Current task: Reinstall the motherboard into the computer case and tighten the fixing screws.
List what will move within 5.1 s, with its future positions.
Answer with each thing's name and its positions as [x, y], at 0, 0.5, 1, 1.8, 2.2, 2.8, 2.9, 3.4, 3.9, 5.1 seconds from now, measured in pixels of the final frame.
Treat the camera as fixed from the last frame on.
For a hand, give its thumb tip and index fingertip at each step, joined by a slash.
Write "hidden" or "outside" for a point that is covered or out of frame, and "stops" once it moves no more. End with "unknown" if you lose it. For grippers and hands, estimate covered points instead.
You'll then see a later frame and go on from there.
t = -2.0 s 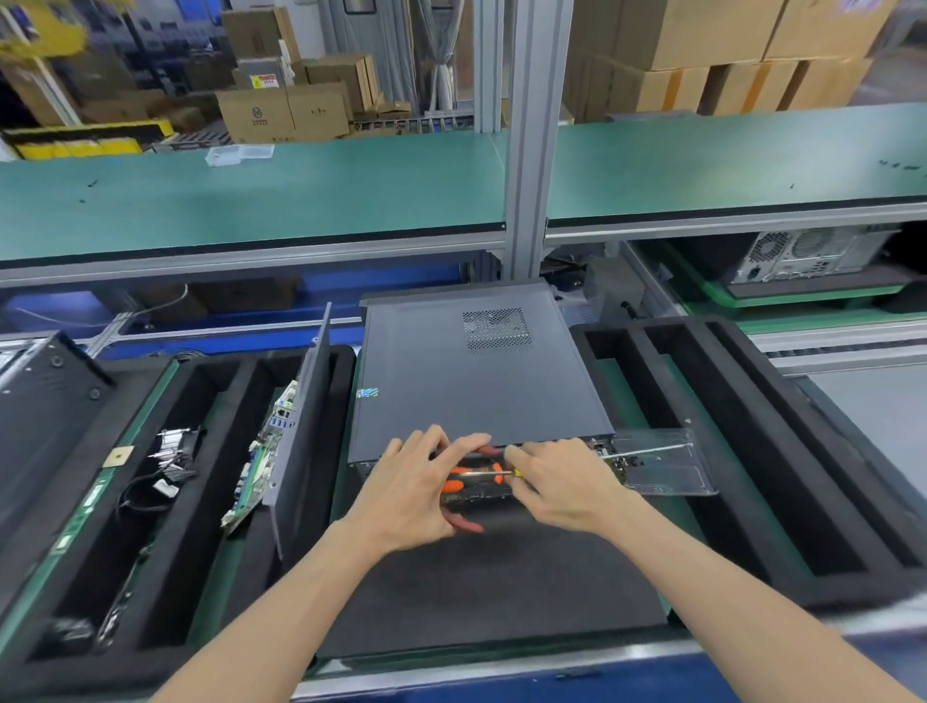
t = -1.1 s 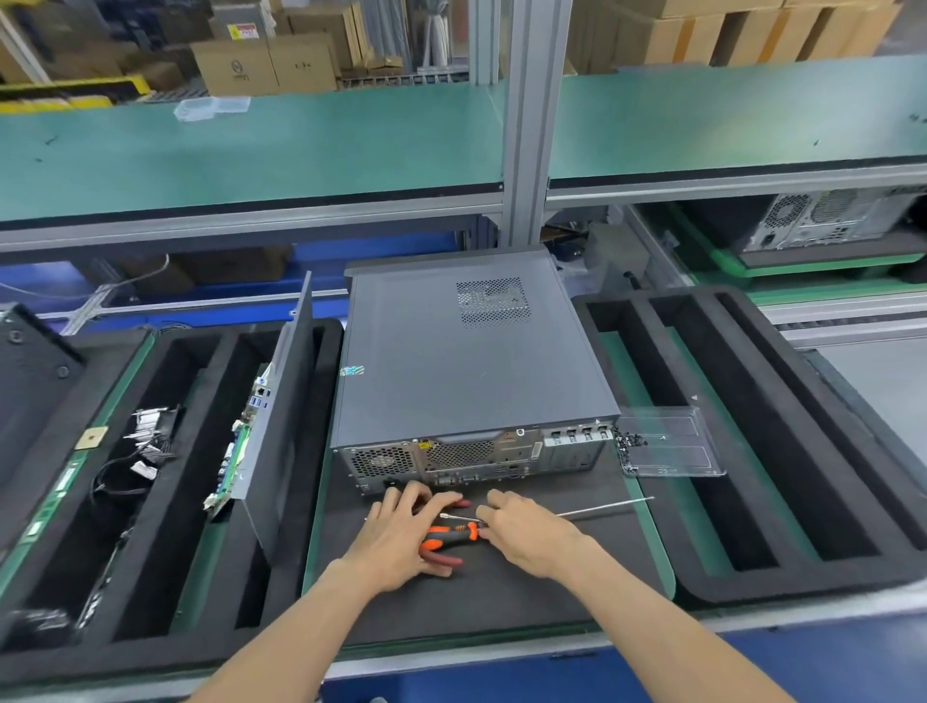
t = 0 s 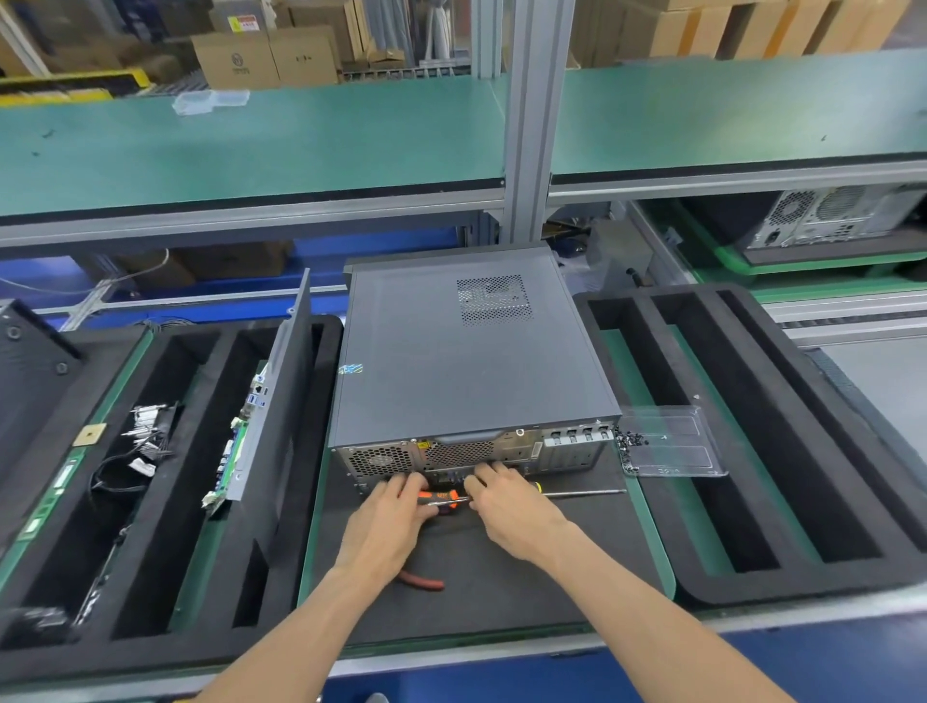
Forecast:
small yellow-handled screwdriver: [500, 494] [488, 496] [533, 515] [625, 481] [628, 480] [634, 478] [625, 479] [622, 475] [629, 479] [633, 478]
left hand: [436, 505]/[421, 489] [454, 486]/[468, 479] [521, 466]/[521, 453] [603, 447]/[608, 439] [602, 442]/[610, 434] [605, 430]/[612, 432] [606, 427]/[611, 431] [608, 434]/[616, 434] [596, 448]/[607, 430] [611, 434]/[607, 426]
right hand: [481, 495]/[473, 481] [509, 514]/[487, 496] [521, 517]/[527, 507] [618, 473]/[611, 494] [625, 489]/[612, 479] [620, 465]/[625, 489] [634, 469]/[618, 496] [622, 473]/[621, 500] [609, 470]/[618, 483] [622, 477]/[626, 488]

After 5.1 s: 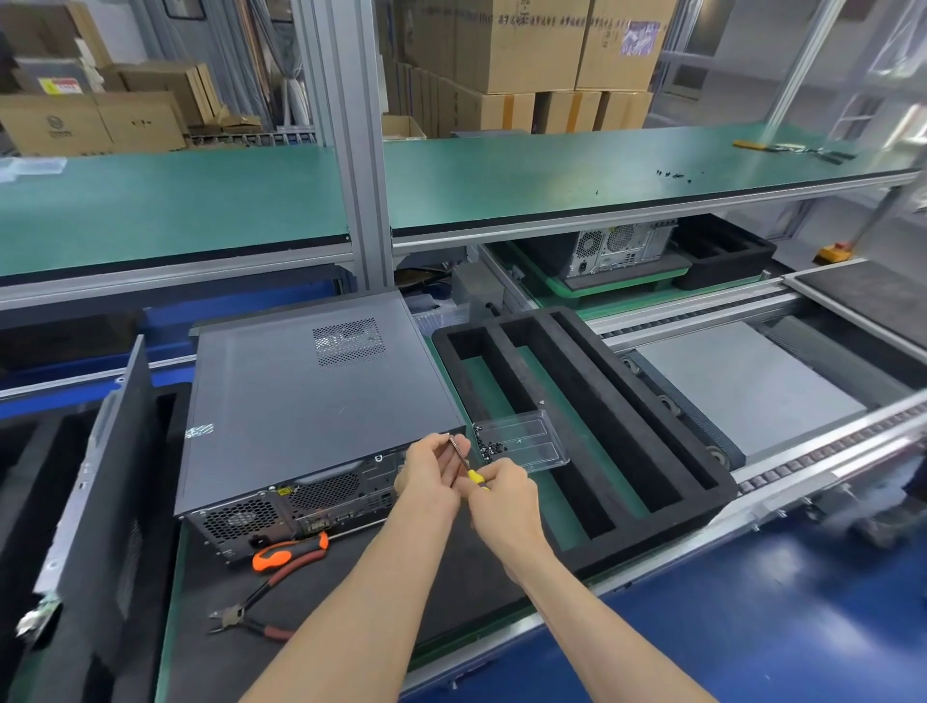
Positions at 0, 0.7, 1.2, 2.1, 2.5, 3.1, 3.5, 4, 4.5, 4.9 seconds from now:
right hand: [466, 477]/[471, 485] [479, 471]/[469, 487] [468, 474]/[477, 482] [466, 473]/[484, 472] [470, 473]/[478, 478] [478, 465]/[478, 488] [477, 467]/[477, 493] [466, 484]/[483, 484] stops

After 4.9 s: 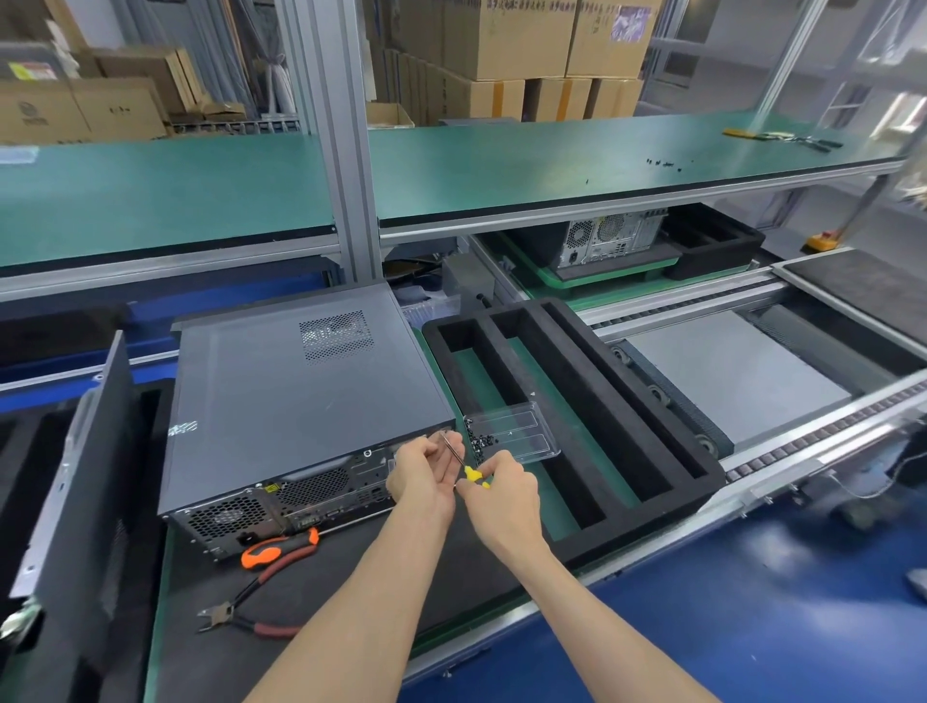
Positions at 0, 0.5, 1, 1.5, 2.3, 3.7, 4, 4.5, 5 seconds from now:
small yellow-handled screwdriver: [472, 474] [446, 484] [353, 508] [275, 545] [260, 545] [271, 530] [261, 557] [273, 568] [267, 548]
left hand: [441, 453]/[449, 436] [387, 492]/[404, 480] [320, 483]/[331, 477] [263, 507]/[265, 494] [262, 502]/[271, 500] [265, 505]/[273, 496] [262, 506]/[274, 495] stops
right hand: [462, 478]/[477, 478] [436, 491]/[450, 487] [343, 516]/[355, 518] [274, 549]/[264, 572] [268, 542]/[247, 568] [259, 562]/[271, 536] [265, 547]/[237, 572] [268, 542]/[246, 576] [240, 553]/[247, 574]

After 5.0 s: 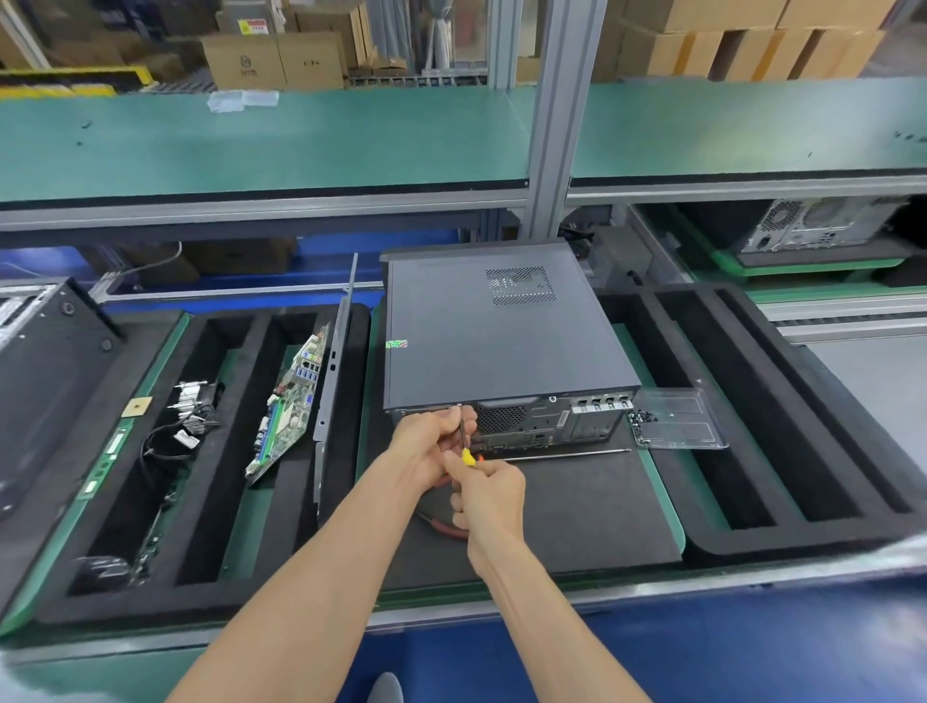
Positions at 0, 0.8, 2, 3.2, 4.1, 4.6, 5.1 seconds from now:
small yellow-handled screwdriver: [468, 457] [471, 456] [467, 460] [472, 449] [563, 444] [666, 470] [702, 461]
left hand: [459, 418]/[472, 415] [457, 421]/[472, 415] [457, 413]/[472, 413] [461, 411]/[472, 411] [555, 415]/[568, 420] [651, 441]/[662, 451] [689, 386]/[694, 416]
right hand: [449, 454]/[449, 474] [461, 446]/[463, 462] [472, 445]/[461, 463] [469, 457]/[458, 466] [547, 456]/[543, 465] [652, 479]/[646, 490] [686, 474]/[696, 479]

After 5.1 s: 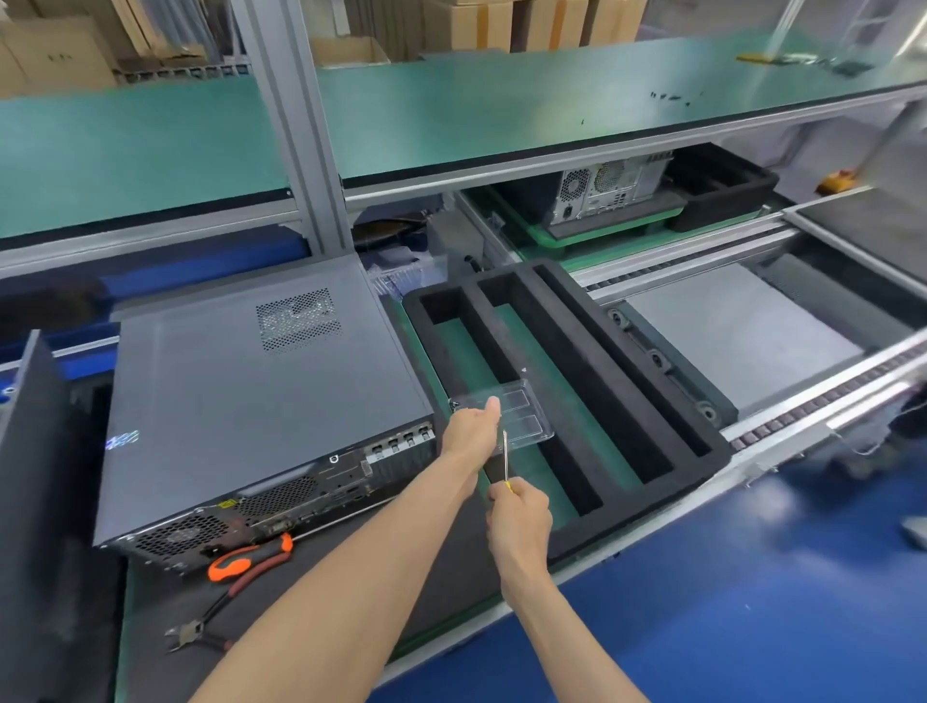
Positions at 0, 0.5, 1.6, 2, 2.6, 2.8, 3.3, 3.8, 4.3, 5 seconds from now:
small yellow-handled screwdriver: [507, 481] [416, 469] [329, 472] [318, 459] [422, 411] [408, 389] [436, 389] [536, 396] [615, 403] [648, 419]
dark gray vented case side panel: [261, 388] [261, 388] [260, 383] [245, 379] [232, 359] [234, 355] [325, 340] [454, 313] [544, 320] [606, 302]
left hand: [491, 396]/[501, 427] [367, 456]/[397, 468] [271, 471]/[279, 493] [231, 444]/[233, 489] [226, 442]/[213, 436] [189, 435]/[158, 421] [217, 353]/[214, 338] [377, 293]/[374, 283] [489, 288]/[488, 275] [601, 252]/[601, 255]
right hand: [496, 498]/[501, 506] [397, 477]/[371, 481] [279, 466]/[288, 482] [259, 455]/[277, 482] [374, 401]/[382, 396] [362, 398]/[362, 396] [400, 377]/[408, 370] [512, 365]/[518, 357] [594, 374]/[599, 368] [675, 381]/[646, 388]

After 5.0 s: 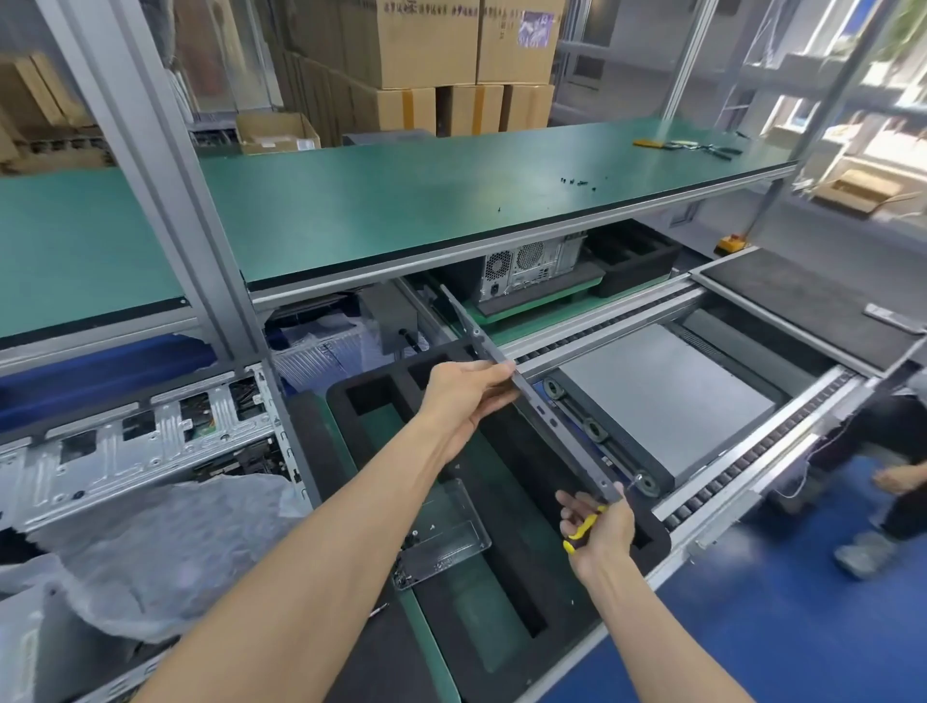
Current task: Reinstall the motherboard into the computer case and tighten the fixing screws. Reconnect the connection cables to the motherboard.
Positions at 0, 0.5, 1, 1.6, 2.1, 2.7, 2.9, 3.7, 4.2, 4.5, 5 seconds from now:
small yellow-handled screwdriver: [584, 529] [603, 533] [601, 529] [600, 507] [625, 462] [419, 413] [309, 448] [222, 483] [269, 409] [213, 404] outside
dark gray vented case side panel: [530, 406] [551, 427] [554, 412] [550, 398] [529, 408] [529, 408] [529, 408] [529, 408] [529, 408] [529, 408] hidden
translucent bubble wrap bag: [167, 551] [167, 551] [167, 551] [167, 551] [167, 551] [167, 551] [167, 551] [146, 563] [86, 531] outside outside
left hand: [515, 368]/[516, 370] [534, 378]/[531, 386] [524, 349]/[524, 363] [517, 359]/[520, 350] [496, 383]/[507, 373] [314, 411]/[329, 403] [202, 466]/[218, 455] [107, 600]/[123, 593] outside outside outside
right hand: [606, 484]/[578, 494] [615, 506]/[591, 498] [627, 501]/[604, 493] [604, 471]/[594, 468] [601, 458]/[632, 420] [400, 409]/[402, 372] [294, 452]/[289, 436] [241, 503]/[237, 495] [250, 396]/[254, 415] [174, 382]/[173, 405] outside

